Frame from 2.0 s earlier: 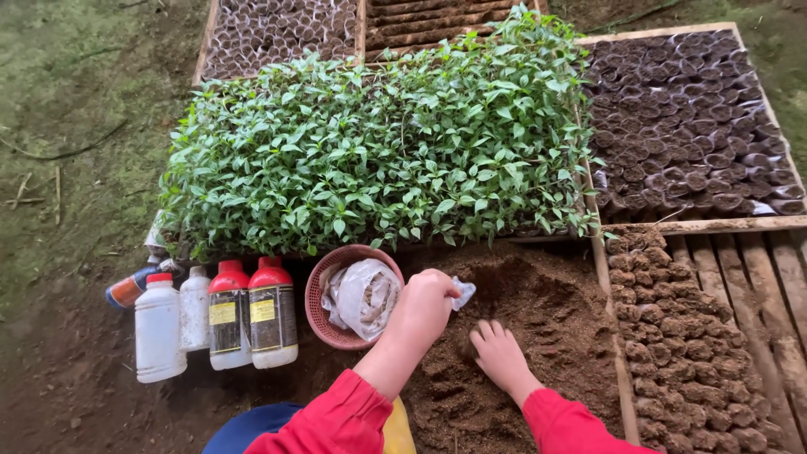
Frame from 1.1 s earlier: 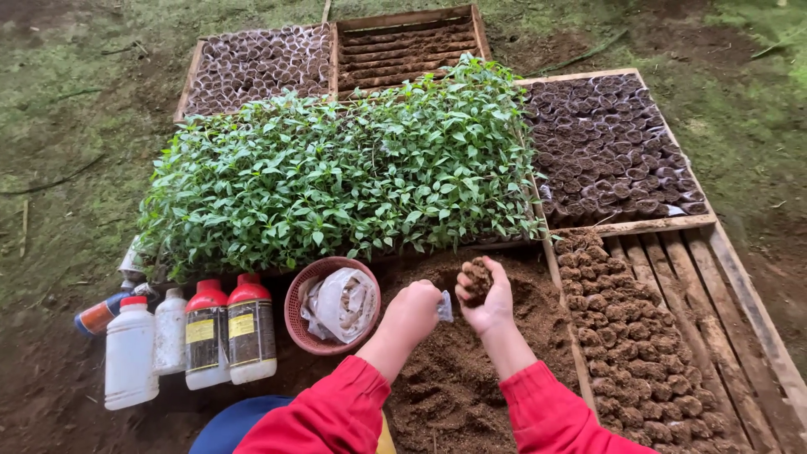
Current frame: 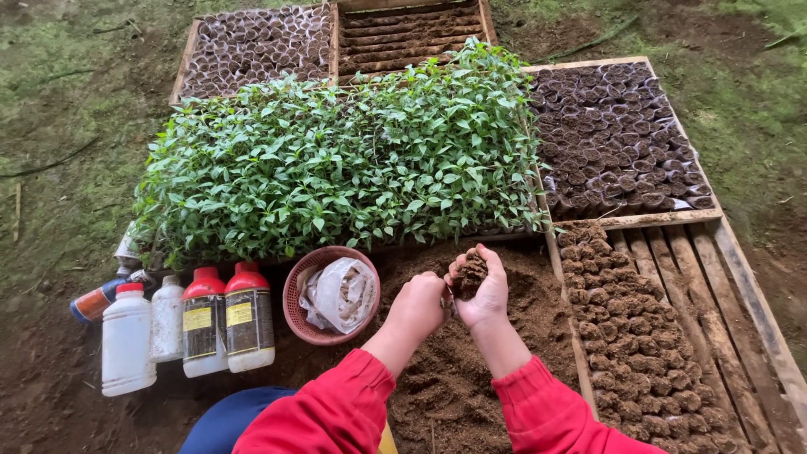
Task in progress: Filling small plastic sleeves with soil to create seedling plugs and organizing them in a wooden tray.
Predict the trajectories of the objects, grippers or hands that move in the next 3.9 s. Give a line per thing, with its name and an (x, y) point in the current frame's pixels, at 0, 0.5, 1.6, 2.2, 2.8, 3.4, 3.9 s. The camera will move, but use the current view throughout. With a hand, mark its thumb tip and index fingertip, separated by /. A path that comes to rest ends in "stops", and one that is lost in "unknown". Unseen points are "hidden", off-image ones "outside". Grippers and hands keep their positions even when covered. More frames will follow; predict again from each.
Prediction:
small clear plastic sleeve: (448, 304) (444, 297) (438, 292) (442, 292) (442, 288) (464, 307) (455, 310)
left hand: (442, 307)/(441, 301) (440, 296)/(446, 299) (434, 299)/(447, 292) (441, 303)/(450, 287) (443, 298)/(451, 280) (448, 322)/(471, 282) (458, 324)/(466, 306)
right hand: (484, 243)/(474, 254) (481, 244)/(471, 257) (438, 293)/(448, 281) (472, 241)/(471, 256) (449, 286)/(456, 274) (466, 310)/(477, 301) (459, 305)/(475, 293)

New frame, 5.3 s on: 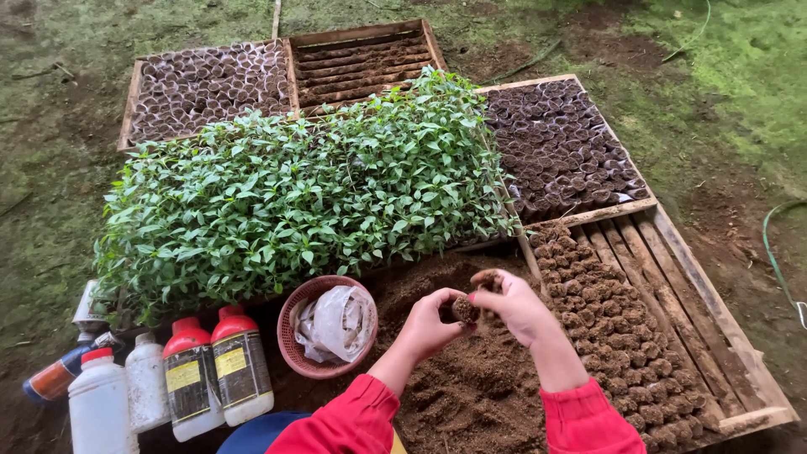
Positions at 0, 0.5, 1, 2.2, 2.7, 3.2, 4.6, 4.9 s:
small clear plastic sleeve: (462, 311) (460, 309) (460, 310) (459, 306) (462, 312) (472, 315) (476, 328) (472, 346)
left hand: (468, 330)/(466, 302) (462, 329)/(467, 298) (456, 327)/(460, 299) (467, 322)/(467, 293) (465, 329)/(462, 292) (469, 335)/(465, 289) (475, 348)/(461, 288) (477, 365)/(470, 309)
right hand: (469, 304)/(473, 282) (465, 308)/(472, 294) (477, 264)/(474, 278) (479, 352)/(473, 346) (497, 306)/(482, 295) (542, 331)/(486, 278) (512, 349)/(472, 313) (496, 354)/(478, 346)

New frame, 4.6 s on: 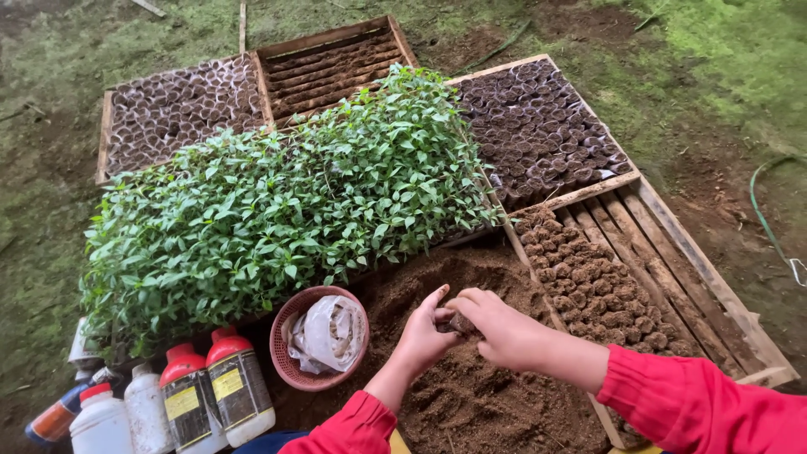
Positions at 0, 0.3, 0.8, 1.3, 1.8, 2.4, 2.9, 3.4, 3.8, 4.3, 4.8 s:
small clear plastic sleeve: (458, 323) (457, 341) (501, 348) (567, 362) (569, 349) (585, 385) (594, 395) (589, 391) (586, 389) (530, 355) hidden
left hand: (459, 343)/(442, 285) (464, 360)/(453, 304) (454, 355)/(473, 326) (477, 342)/(481, 322) (502, 375)/(501, 363) (518, 324)/(532, 322) (512, 330)/(520, 322) (518, 336)/(543, 324) (520, 344)/(535, 326) (483, 344)/(492, 332) (464, 324)/(476, 317)
right hand: (493, 341)/(452, 309) (480, 346)/(462, 341) (518, 362)/(502, 357) (589, 379)/(570, 366) (592, 361)/(568, 350) (602, 401)/(590, 391) (614, 415)/(593, 399) (618, 415)/(586, 395) (612, 406)/(585, 393) (539, 357)/(533, 356) (517, 307)/(507, 309)

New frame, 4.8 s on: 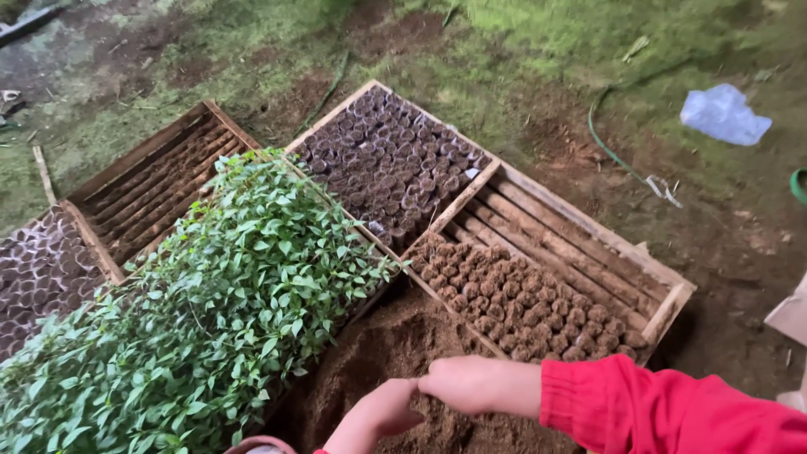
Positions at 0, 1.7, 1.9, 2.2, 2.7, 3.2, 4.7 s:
right hand: (449, 394)/(442, 397) (530, 240)/(516, 237) (463, 283)/(453, 285) (397, 392)/(385, 398) outside outside outside

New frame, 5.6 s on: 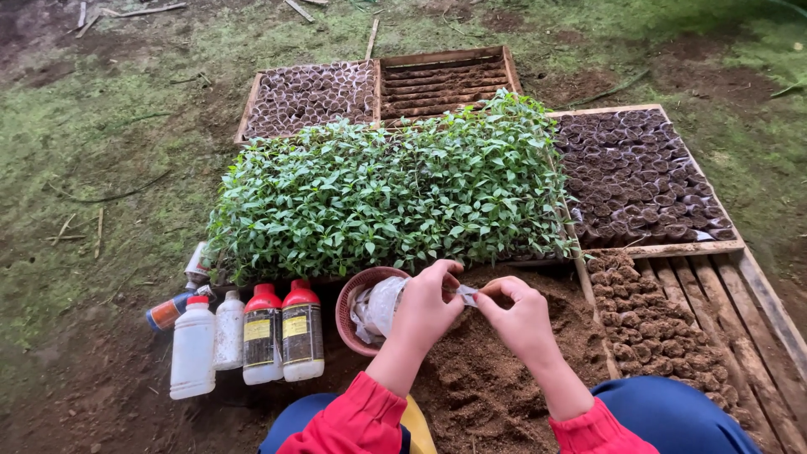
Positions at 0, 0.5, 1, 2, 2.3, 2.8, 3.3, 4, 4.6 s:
small clear plastic sleeve: (467, 295) (461, 289) (451, 292) (469, 325) (483, 337) (488, 335) (490, 336) (487, 343) (495, 344)
left hand: (459, 299)/(460, 271) (448, 300)/(462, 295) (443, 294)/(450, 292) (461, 326)/(465, 329) (477, 332)/(477, 335) (481, 333)/(482, 336) (484, 337)/(490, 335) (478, 350)/(482, 354) (482, 355)/(486, 345)
right hand: (476, 300)/(477, 299) (486, 282)/(482, 278) (447, 355)/(439, 333) (508, 282)/(497, 286) (517, 276)/(505, 281) (522, 279)/(509, 286) (532, 287)/(519, 295) (539, 295)/(528, 299) (538, 298)/(528, 305)

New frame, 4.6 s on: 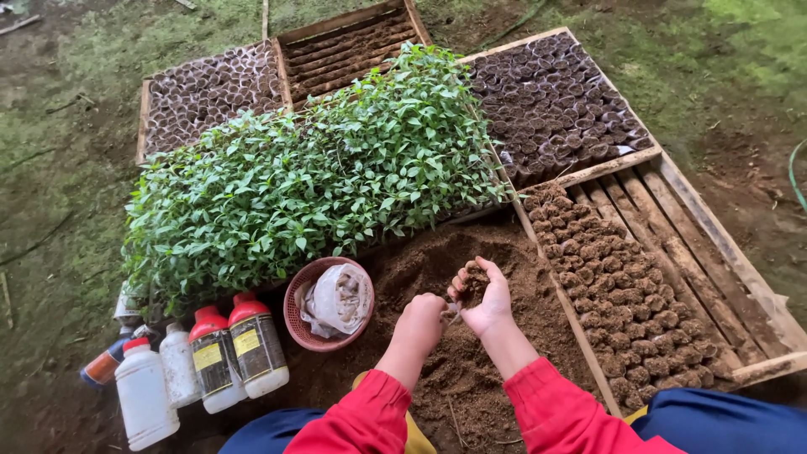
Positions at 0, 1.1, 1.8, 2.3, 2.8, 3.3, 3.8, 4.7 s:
small clear plastic sleeve: (451, 310) (446, 307) (441, 298) (445, 295) (446, 299) (450, 303) stops
left hand: (440, 324)/(443, 313) (453, 318)/(456, 304) (453, 310)/(451, 291) (447, 307)/(449, 282) (460, 316)/(454, 281) (456, 314)/(456, 293) (463, 316)/(461, 296) (456, 320)/(453, 302)
right hand: (482, 255)/(473, 265) (480, 259)/(468, 288) (458, 270)/(444, 270) (457, 296)/(456, 276) (451, 293)/(466, 270) (480, 344)/(478, 316) (478, 313)/(472, 317) (459, 253)/(447, 270)

